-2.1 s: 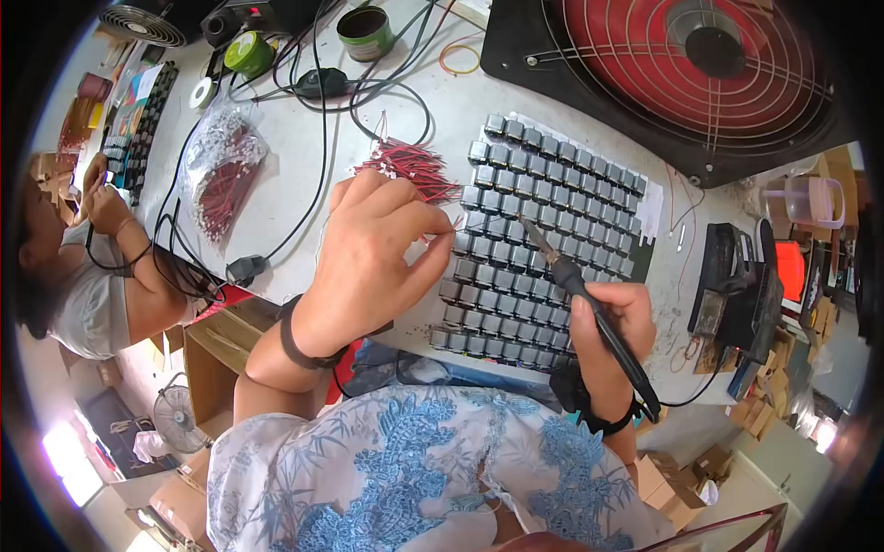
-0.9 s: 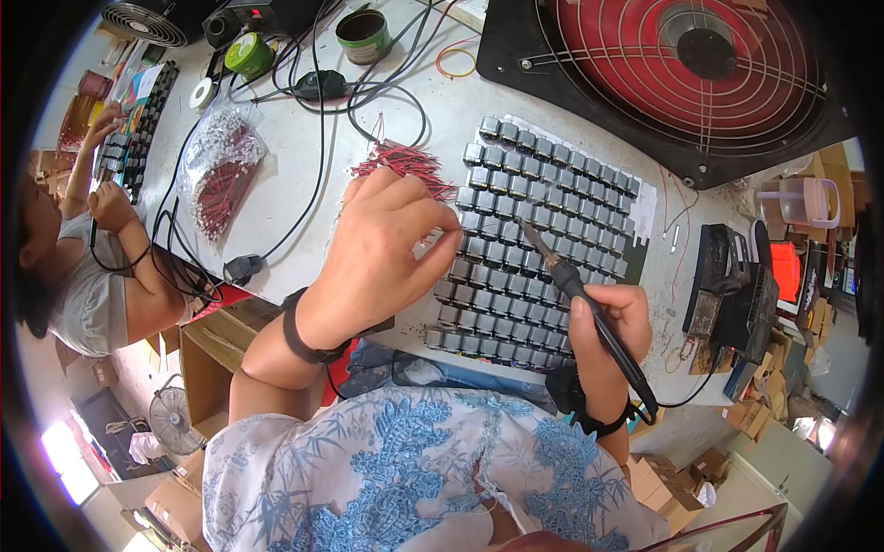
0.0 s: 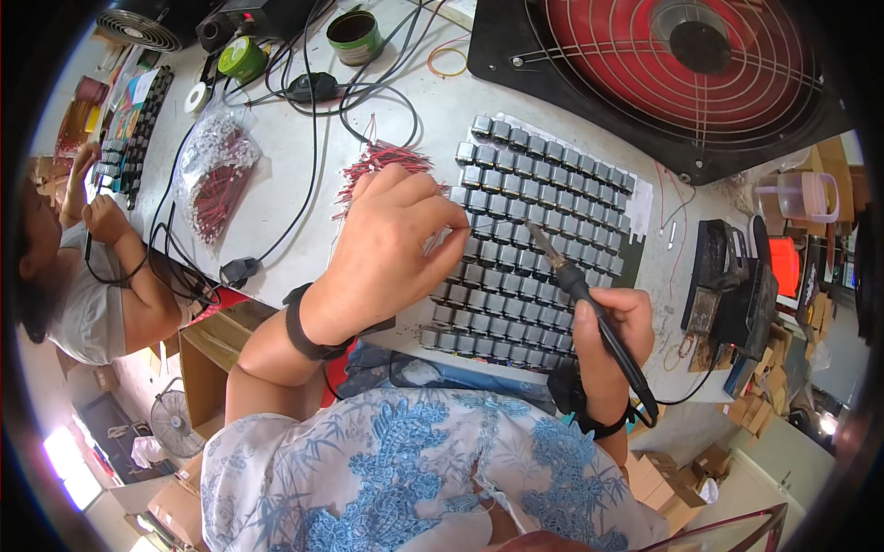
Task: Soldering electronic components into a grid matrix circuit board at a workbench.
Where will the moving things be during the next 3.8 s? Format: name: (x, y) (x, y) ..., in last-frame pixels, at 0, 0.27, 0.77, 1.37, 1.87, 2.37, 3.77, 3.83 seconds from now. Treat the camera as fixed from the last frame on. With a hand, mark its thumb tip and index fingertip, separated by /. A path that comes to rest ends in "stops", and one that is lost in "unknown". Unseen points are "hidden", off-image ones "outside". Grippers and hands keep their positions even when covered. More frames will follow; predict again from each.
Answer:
black soldering iron: (584, 298) (583, 297) (589, 300) (596, 304) (593, 303) (600, 304) stops
thin silver solder wire: (466, 226) (469, 225) (478, 226) (497, 227) (497, 228) (500, 225) (526, 227) (527, 227)
left hand: (454, 232)/(455, 227) (456, 232)/(457, 226) (463, 232)/(467, 227) (478, 230)/(488, 228) stops

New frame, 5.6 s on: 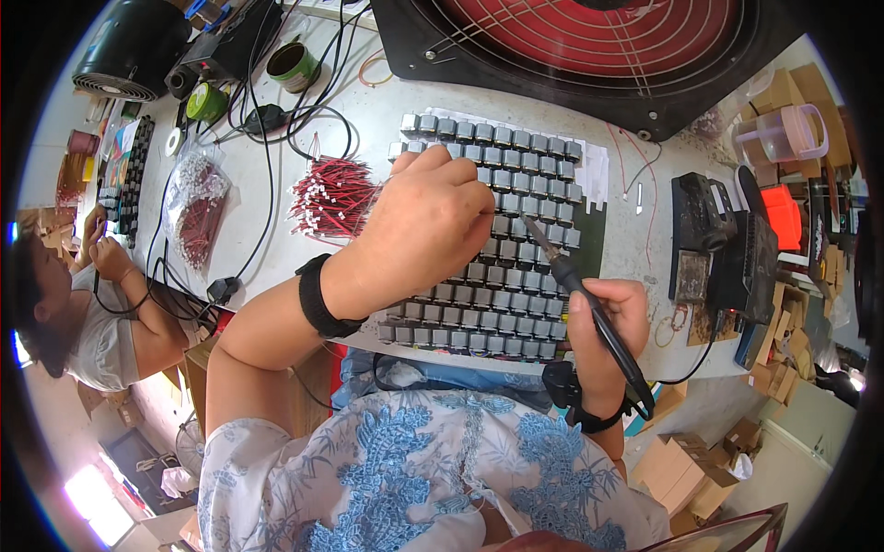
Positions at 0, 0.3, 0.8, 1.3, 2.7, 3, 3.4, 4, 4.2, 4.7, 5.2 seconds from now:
black soldering iron: (579, 288) (579, 287) (583, 289) (597, 293) (594, 293) (608, 296) stops
thin silver solder wire: (493, 211) (495, 210) (505, 210) (522, 210) (533, 212) (546, 213) (548, 215) stops
left hand: (478, 218)/(481, 213) (480, 216)/(483, 210) (492, 216)/(492, 211) (510, 212)/(511, 210) (517, 217)/(518, 212) (532, 217)/(533, 213) stops
right hand: (572, 297)/(590, 285) (570, 297)/(587, 285) (575, 297)/(593, 286) (592, 300)/(607, 290) (587, 301)/(602, 292) (602, 304)/(618, 295) stops

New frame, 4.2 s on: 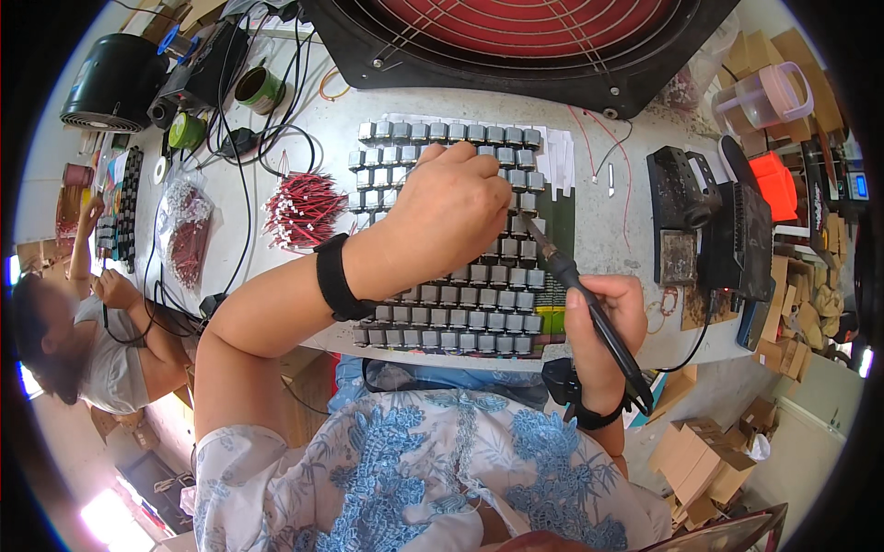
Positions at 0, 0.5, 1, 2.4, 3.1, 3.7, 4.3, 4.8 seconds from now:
black soldering iron: (577, 286) (587, 286) (583, 286) (619, 287) (518, 432) (600, 515) (725, 425) (736, 306)
thin silver solder wire: (512, 205) (516, 204) (517, 205) (528, 188) (472, 420) (555, 414) (626, 402) (590, 349)
right hand: (568, 292)/(586, 282) (578, 294)/(597, 283) (573, 295)/(592, 284) (606, 300)/(628, 283) (488, 439)/(500, 458) (566, 504)/(576, 533) (679, 416)/(712, 431) (662, 334)/(726, 339)

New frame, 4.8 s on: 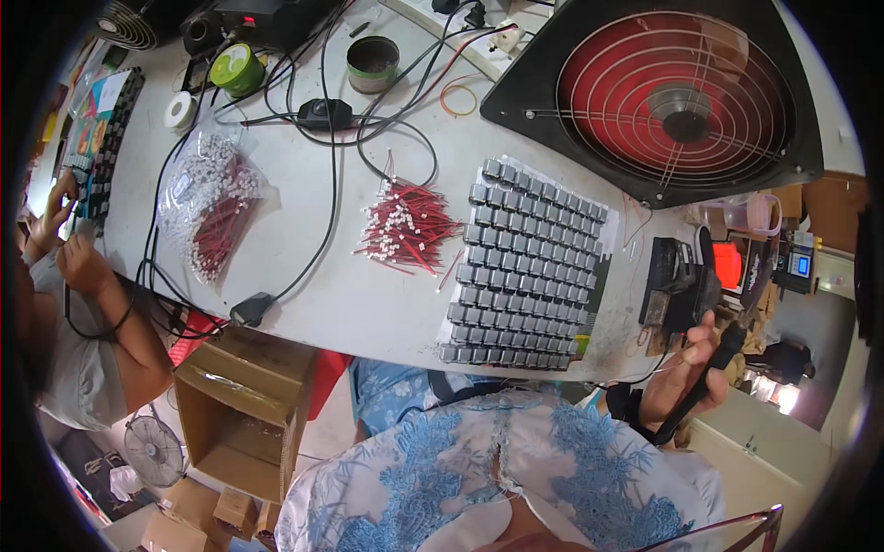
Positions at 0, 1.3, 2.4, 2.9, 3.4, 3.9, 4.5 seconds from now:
black soldering iron: (721, 357) hidden (758, 324) (748, 318) (760, 335) (738, 319) hidden
thin silver solder wire: (652, 368) hidden (697, 342) (688, 338) (695, 353) hidden hidden
teal plastic stool: hidden (415, 382) (382, 390) (382, 399) (378, 378) hidden hidden
left hand: (347, 376)/(357, 380) (374, 386)/(367, 407) (477, 277)/(478, 267) (490, 265)/(493, 254) (449, 300)/(452, 287) (375, 364)/(374, 359) (553, 396)/(588, 333)
right hand: (685, 364)/(717, 369) (673, 233)/(663, 202) (727, 334)/(751, 335) (716, 335)/(739, 329) (734, 344)/(752, 343) (717, 307)/(727, 295) (646, 326)/(660, 307)

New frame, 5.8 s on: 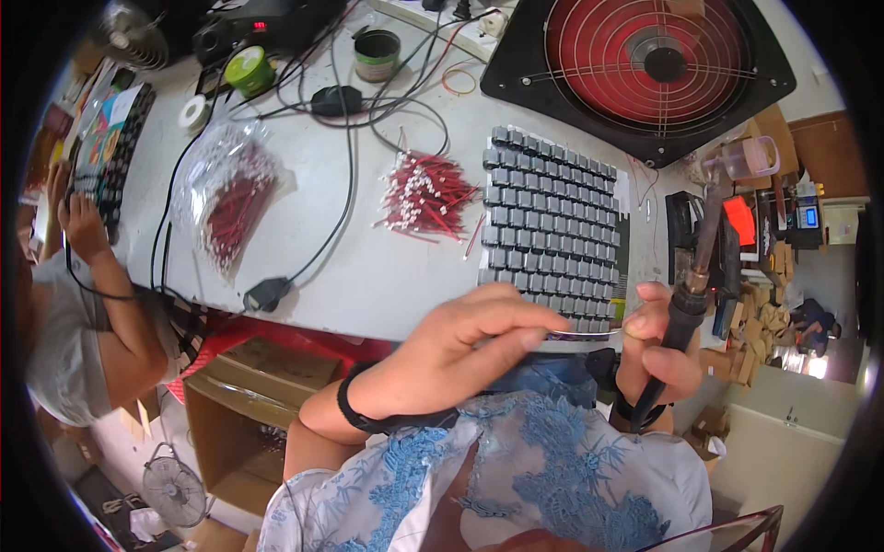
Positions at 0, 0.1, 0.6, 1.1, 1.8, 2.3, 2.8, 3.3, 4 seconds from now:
black soldering iron: (684, 315) (690, 299) (664, 345) (725, 237) (783, 260) (784, 224) (740, 238) (722, 198) (571, 234)
thin silver solder wire: (569, 333) (567, 306) (591, 372) (458, 189) (445, 180) (468, 171) (487, 180) (479, 187) (477, 194)
left hand: (531, 342)/(559, 333) (528, 312)/(553, 304) (565, 379)/(582, 370) (440, 202)/(450, 190) (432, 199)/(437, 176) (457, 178)/(463, 167) (471, 200)/(480, 182) (464, 202)/(470, 192) (470, 209)/(471, 200)
right hand: (634, 365)/(651, 296) (647, 350)/(653, 278) (613, 362)/(646, 373) (742, 300)/(733, 250) (798, 288)/(788, 262) (794, 241)/(796, 222) (758, 260)/(753, 243) (741, 226)/(734, 205) (562, 253)/(576, 223)

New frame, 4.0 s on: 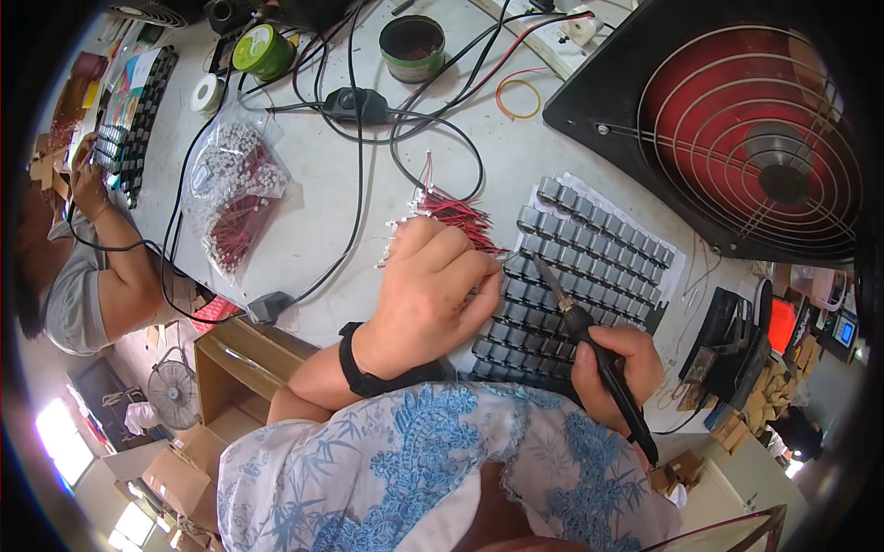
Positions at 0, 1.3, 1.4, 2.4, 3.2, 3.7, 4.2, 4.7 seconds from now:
thin silver solder wire: (500, 262) (502, 255) (501, 256) (508, 258) (518, 259) stops
left hand: (488, 275)/(489, 272) (489, 271)/(489, 267) (487, 271)/(488, 266) (496, 265)/(497, 262) (508, 267)/(509, 264) (515, 268)/(516, 265) (518, 267)/(520, 263) (511, 260)/(515, 258)
right hand: (571, 353)/(597, 332) (582, 356)/(600, 335) (581, 358)/(599, 338) (589, 348)/(608, 332) (579, 349)/(599, 327) (591, 348)/(611, 329) (584, 348)/(600, 328) (587, 354)/(604, 331)

